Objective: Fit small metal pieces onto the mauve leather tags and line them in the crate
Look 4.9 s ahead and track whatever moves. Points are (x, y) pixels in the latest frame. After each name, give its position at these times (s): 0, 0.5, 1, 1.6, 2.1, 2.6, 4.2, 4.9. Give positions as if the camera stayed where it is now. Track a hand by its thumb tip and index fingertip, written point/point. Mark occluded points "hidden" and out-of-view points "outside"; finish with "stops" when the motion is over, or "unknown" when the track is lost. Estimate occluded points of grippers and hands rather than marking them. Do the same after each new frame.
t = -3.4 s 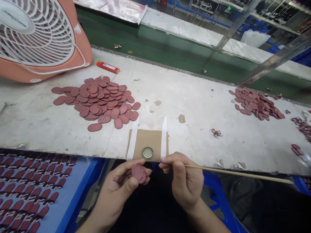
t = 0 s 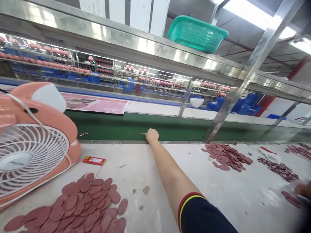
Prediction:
wooden applicator stick with purple tip: (144, 134) (163, 169) outside hidden hidden hidden hidden hidden
small maroon figure piece: hidden (164, 157) outside outside outside outside hidden hidden
right hand: (145, 132)/(149, 131) (161, 149)/(162, 152) outside outside outside outside unknown

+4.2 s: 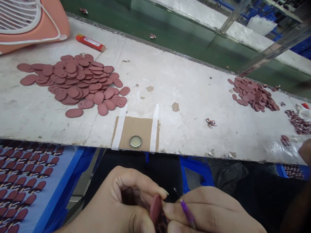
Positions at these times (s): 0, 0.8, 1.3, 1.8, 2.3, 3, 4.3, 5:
mauve oval tag: (155, 210) (153, 203) (149, 194) (147, 188) (153, 177) (123, 179) (110, 199) (103, 160)
wooden applicator stick with purple tip: hidden (186, 219) (182, 211) (175, 195) (213, 199) (154, 175) (210, 210) (216, 176)
small maroon figure piece: hidden (158, 223) (158, 220) (156, 215) hidden hidden (186, 177) (183, 108)
left hand: outside/(164, 196) outside/(158, 189) (155, 215)/(156, 180) (152, 206)/(155, 177) (147, 169)/(157, 173) (120, 175)/(128, 168) (105, 204)/(120, 177) (98, 157)/(112, 149)

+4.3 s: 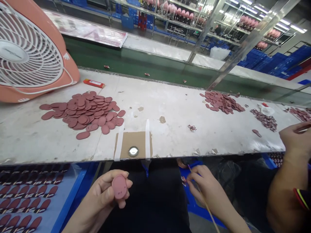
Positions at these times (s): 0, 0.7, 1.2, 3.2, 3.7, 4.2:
mauve oval tag: (120, 187) (112, 161) (110, 156) hidden hidden (92, 146)
wooden applicator stick with purple tip: (206, 205) (184, 155) (169, 147) hidden (199, 126) (177, 140)
small maroon figure piece: (184, 181) (169, 120) stops
small maroon figure piece: (106, 67) (106, 67) (106, 67) (156, 81) (170, 97) (186, 115)
left hand: (118, 184)/(125, 175) (111, 156)/(117, 156) (106, 154)/(115, 153) unknown
right hand: (190, 179)/(191, 184) (160, 149)/(152, 141) (143, 149)/(136, 149) (151, 77)/(154, 75) (184, 113)/(183, 103) (150, 139)/(143, 142)

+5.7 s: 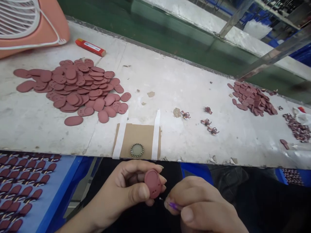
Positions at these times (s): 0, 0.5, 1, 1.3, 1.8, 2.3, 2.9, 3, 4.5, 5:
mauve oval tag: (153, 183) (158, 188) (137, 178) (110, 172) (109, 172) (128, 179) (130, 180) (131, 180) hidden hidden
wooden applicator stick with purple tip: (179, 209) (179, 210) (234, 190) (201, 174) (189, 166) (190, 182) (192, 216) (196, 212) (219, 111) (210, 115)
small maroon figure piece: (208, 110) (208, 110) (208, 110) (208, 110) (208, 110) (208, 110) (208, 110) (208, 110) (208, 110) (205, 104)
left hand: (155, 187)/(158, 170) (158, 195)/(160, 172) (139, 178)/(140, 165) (111, 173)/(113, 161) (108, 171)/(113, 160) (127, 183)/(133, 166) stops
right hand: (217, 224)/(180, 219) outside/(177, 218) (191, 173)/(168, 173) (153, 158)/(145, 159) (148, 155)/(141, 156) unknown

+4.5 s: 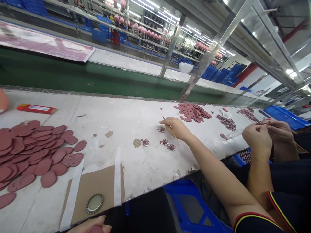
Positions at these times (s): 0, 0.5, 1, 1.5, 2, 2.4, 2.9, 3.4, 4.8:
wooden applicator stick with purple tip: (171, 131) (167, 136) (180, 148) (155, 226) outside outside outside outside hidden
small maroon figure piece: (162, 129) (160, 129) (153, 136) (119, 221) (114, 230) outside outside outside hidden
right hand: (161, 128)/(160, 124) (158, 130)/(160, 128) (154, 138)/(153, 136) (128, 222)/(123, 211) (122, 232)/(116, 227) outside outside outside unknown

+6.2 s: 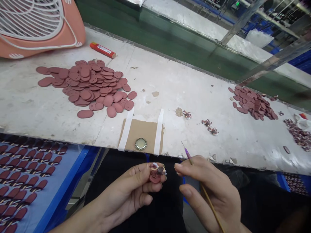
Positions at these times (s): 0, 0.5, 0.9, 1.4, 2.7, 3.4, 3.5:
mauve oval tag: (155, 177) (152, 186) (154, 183) (153, 179) (141, 182) (134, 195) (135, 195)
wooden applicator stick with purple tip: (207, 197) (203, 205) (206, 205) (203, 204) (181, 210) (170, 188) (168, 188)
small maroon figure piece: (158, 170) (156, 177) (156, 178) (155, 173) (151, 197) (146, 208) (147, 209)
left hand: (154, 167)/(160, 167) (150, 175)/(158, 176) (153, 177)/(156, 179) (153, 175)/(154, 174) (151, 194)/(147, 172) (146, 203)/(141, 184) (145, 202)/(142, 184)
right hand: (185, 184)/(179, 169) (169, 184)/(161, 172) (162, 182)/(156, 179) (160, 177)/(156, 176) (164, 182)/(151, 176) (158, 197)/(145, 192) (158, 197)/(144, 193)

